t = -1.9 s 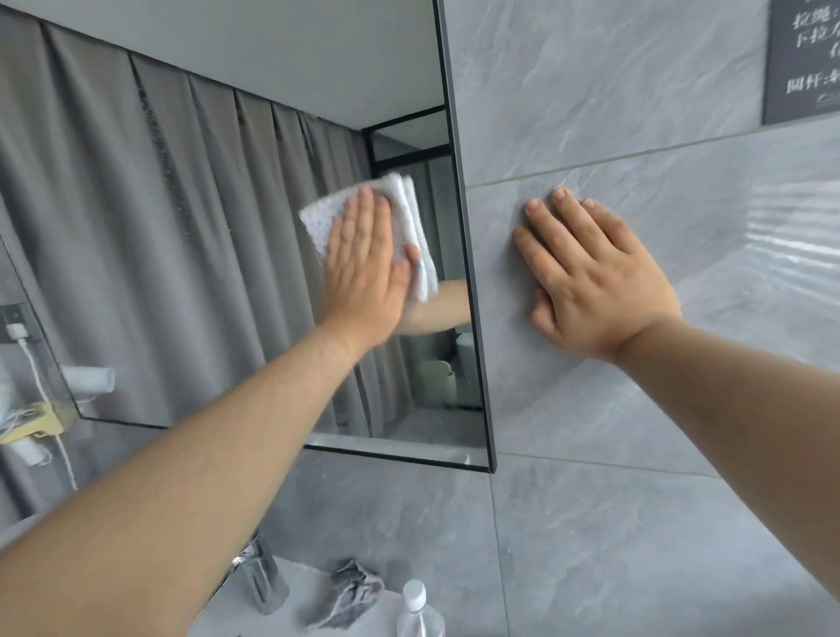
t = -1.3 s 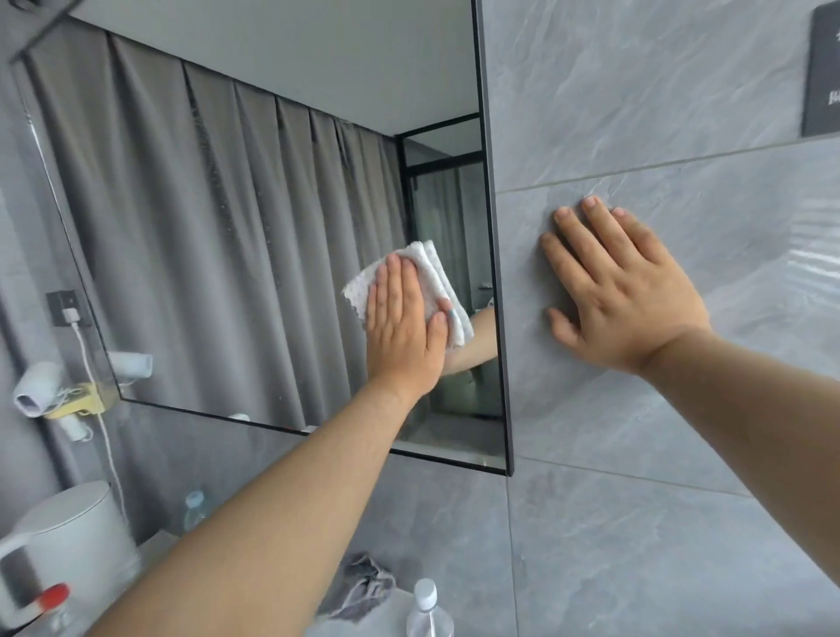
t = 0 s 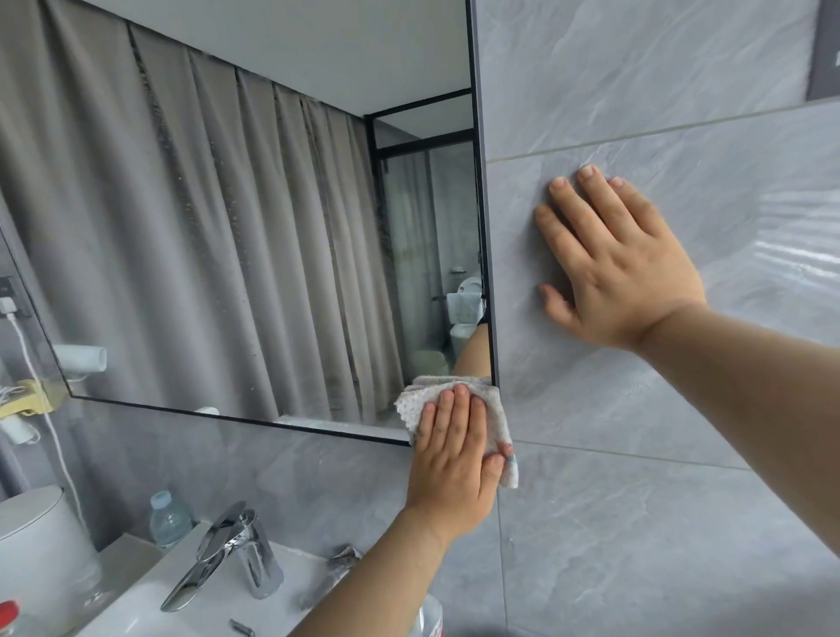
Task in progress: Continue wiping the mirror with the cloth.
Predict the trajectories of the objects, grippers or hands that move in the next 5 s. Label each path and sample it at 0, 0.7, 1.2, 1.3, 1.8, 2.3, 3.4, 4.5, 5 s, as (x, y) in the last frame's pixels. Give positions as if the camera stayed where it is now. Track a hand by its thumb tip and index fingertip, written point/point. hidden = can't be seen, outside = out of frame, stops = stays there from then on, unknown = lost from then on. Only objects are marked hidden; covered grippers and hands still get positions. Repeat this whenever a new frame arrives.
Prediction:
folded white cloth: (459, 423) (411, 214) (373, 134) (381, 203) (411, 300) outside (414, 227) outside outside
left hand: (491, 448)/(471, 393) (439, 240)/(412, 172) (397, 152)/(366, 92) (404, 225)/(379, 163) (441, 329)/(427, 260) outside (434, 249)/(433, 185) outside outside
right hand: (549, 272)/(554, 196) (551, 277)/(554, 199) (552, 273)/(555, 199) (552, 274)/(555, 200) (552, 274)/(551, 209) (558, 85)/outside (558, 87)/outside (553, 91)/(562, 7) (558, 88)/(566, 3)

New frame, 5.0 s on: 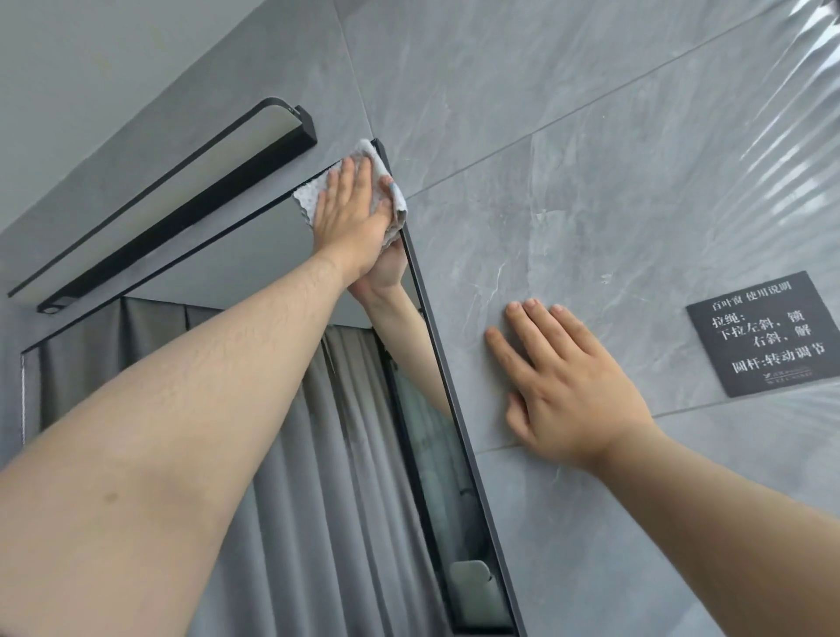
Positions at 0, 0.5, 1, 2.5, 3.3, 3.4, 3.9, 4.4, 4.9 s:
folded white cloth: (354, 197) (396, 402) (371, 349) (260, 239) (289, 462) (276, 429) (248, 281) (273, 406) (334, 568)
left hand: (384, 199)/(361, 158) (425, 419)/(402, 364) (398, 361)/(371, 312) (283, 229)/(254, 205) (308, 473)/(295, 422) (296, 434)/(279, 388) (268, 264)/(238, 244) (293, 415)/(277, 371) (358, 593)/(342, 526)
right hand: (518, 391)/(506, 329) (513, 391)/(506, 331) (515, 392)/(507, 330) (435, 317)/(436, 272) (431, 319)/(434, 270) (431, 318)/(434, 270) (432, 318)/(433, 266) (429, 329)/(432, 275) (445, 385)/(448, 331)

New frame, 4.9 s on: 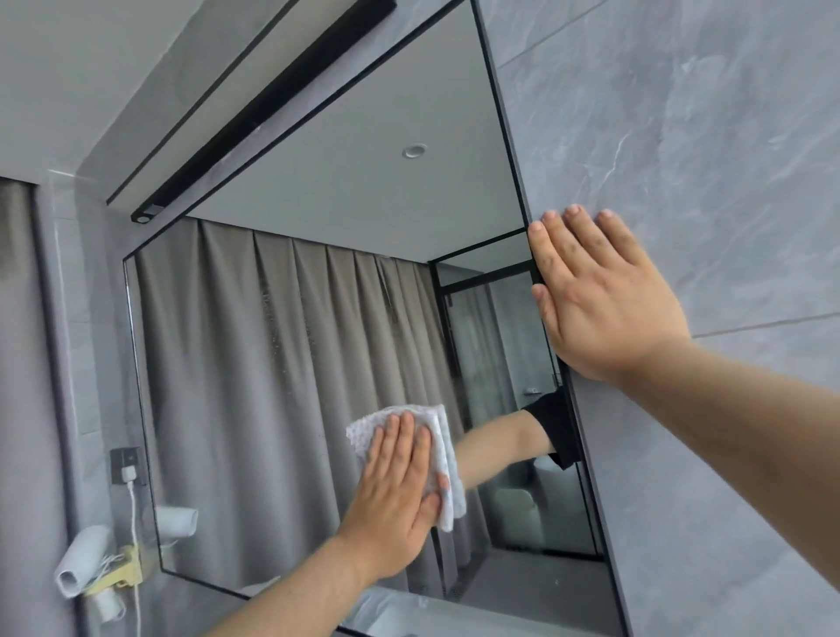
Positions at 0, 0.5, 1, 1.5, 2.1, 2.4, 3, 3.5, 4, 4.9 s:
folded white cloth: (411, 457) (417, 341) (454, 433) (461, 480) (400, 359) (408, 474) (398, 461) (365, 356) (343, 529) (331, 297)
left hand: (434, 482)/(418, 422) (434, 359)/(418, 305) (477, 460)/(471, 397) (487, 505)/(480, 434) (425, 372)/(396, 325) (437, 491)/(403, 436) (445, 479)/(386, 422) (387, 338)/(343, 320) (349, 505)/(309, 499) (352, 282)/(313, 265)
right hand: (542, 279)/(548, 220) (546, 287)/(551, 229) (552, 305)/(555, 247) (561, 345)/(563, 286) (563, 369)/(567, 310) (568, 378)/(566, 315) (588, 459)/(581, 365) stops

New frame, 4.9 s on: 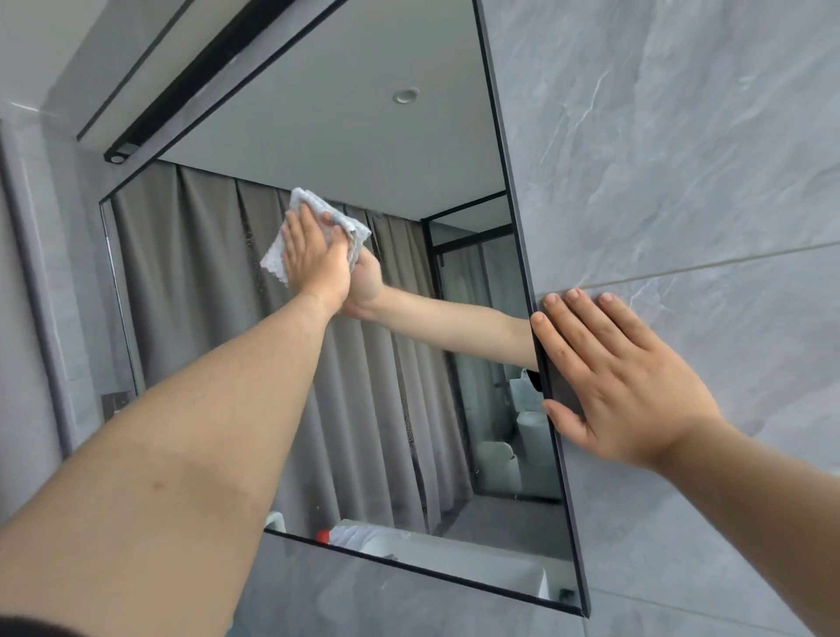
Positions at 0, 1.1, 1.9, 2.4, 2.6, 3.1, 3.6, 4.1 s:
folded white cloth: (314, 240) (445, 378) (464, 349) (401, 329) (391, 431) (482, 528) (419, 511) hidden
left hand: (334, 225)/(295, 207) (479, 409)/(468, 345) (491, 370)/(481, 308) (421, 340)/(387, 298) (407, 433)/(370, 403) (512, 541)/(461, 493) (433, 510)/(390, 478) unknown

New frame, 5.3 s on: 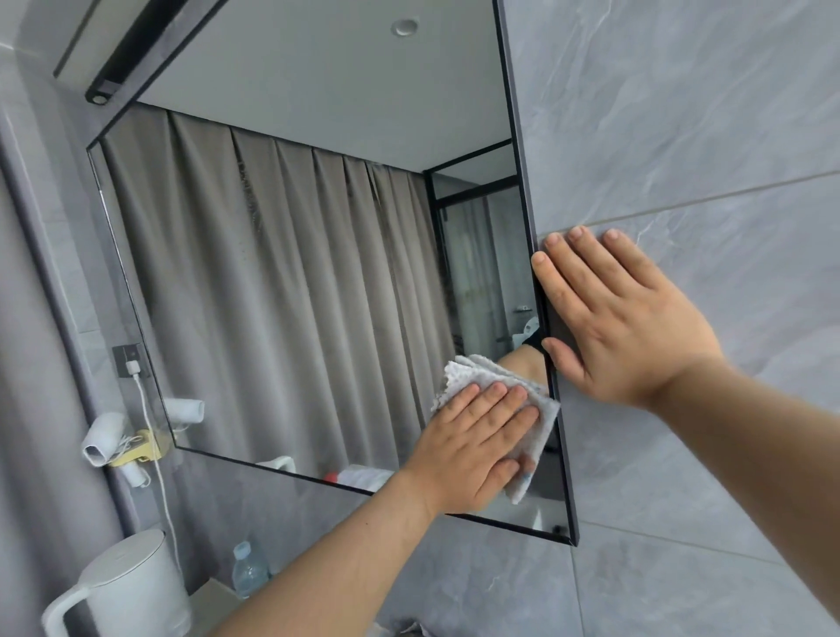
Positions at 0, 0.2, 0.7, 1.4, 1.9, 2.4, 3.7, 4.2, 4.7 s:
folded white cloth: (497, 420) (460, 319) (436, 203) (466, 199) (445, 49) (450, 82) outside outside (465, 228)
left hand: (515, 452)/(526, 395) (491, 339)/(473, 276) (461, 227)/(441, 166) (499, 225)/(479, 158) (482, 62)/outside (490, 105)/(463, 33) outside outside (489, 263)/(492, 191)
right hand: (550, 330)/(549, 246) (549, 327)/(549, 246) (550, 330)/(550, 247) (552, 331)/(553, 250) (554, 337)/(552, 251) (557, 339)/(551, 255) (555, 148)/(579, 59) stops

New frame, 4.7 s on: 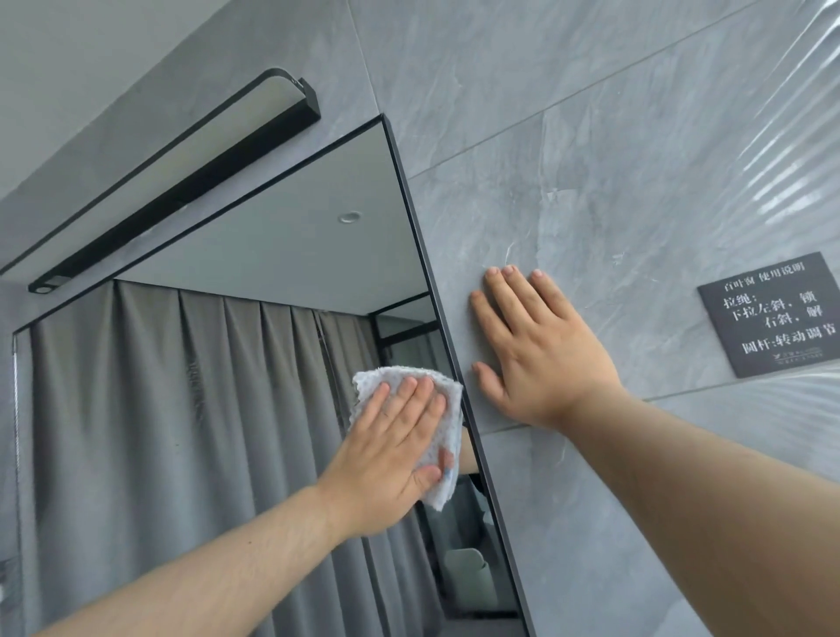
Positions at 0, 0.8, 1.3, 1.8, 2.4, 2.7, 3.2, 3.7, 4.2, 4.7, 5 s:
folded white cloth: (412, 427) (378, 281) (349, 228) (384, 326) (383, 341) (389, 348) (411, 474) (366, 342) (384, 424) (265, 402) (199, 460)
left hand: (438, 460)/(433, 392) (403, 307)/(383, 260) (378, 240)/(348, 198) (417, 358)/(397, 289) (419, 371)/(388, 300) (428, 378)/(395, 305) (445, 516)/(420, 436) (404, 363)/(364, 309) (422, 453)/(381, 386) (294, 406)/(251, 381) (224, 444)/(197, 449)
right hand: (481, 359)/(492, 292) (481, 363)/(491, 295) (481, 361)/(493, 295) (482, 364)/(493, 295) (486, 398)/(492, 326) (488, 399)/(493, 327) (490, 397)/(496, 329) (487, 398)/(488, 329) (468, 374)/(473, 315) (440, 369)/(459, 312) (441, 373)/(458, 312)

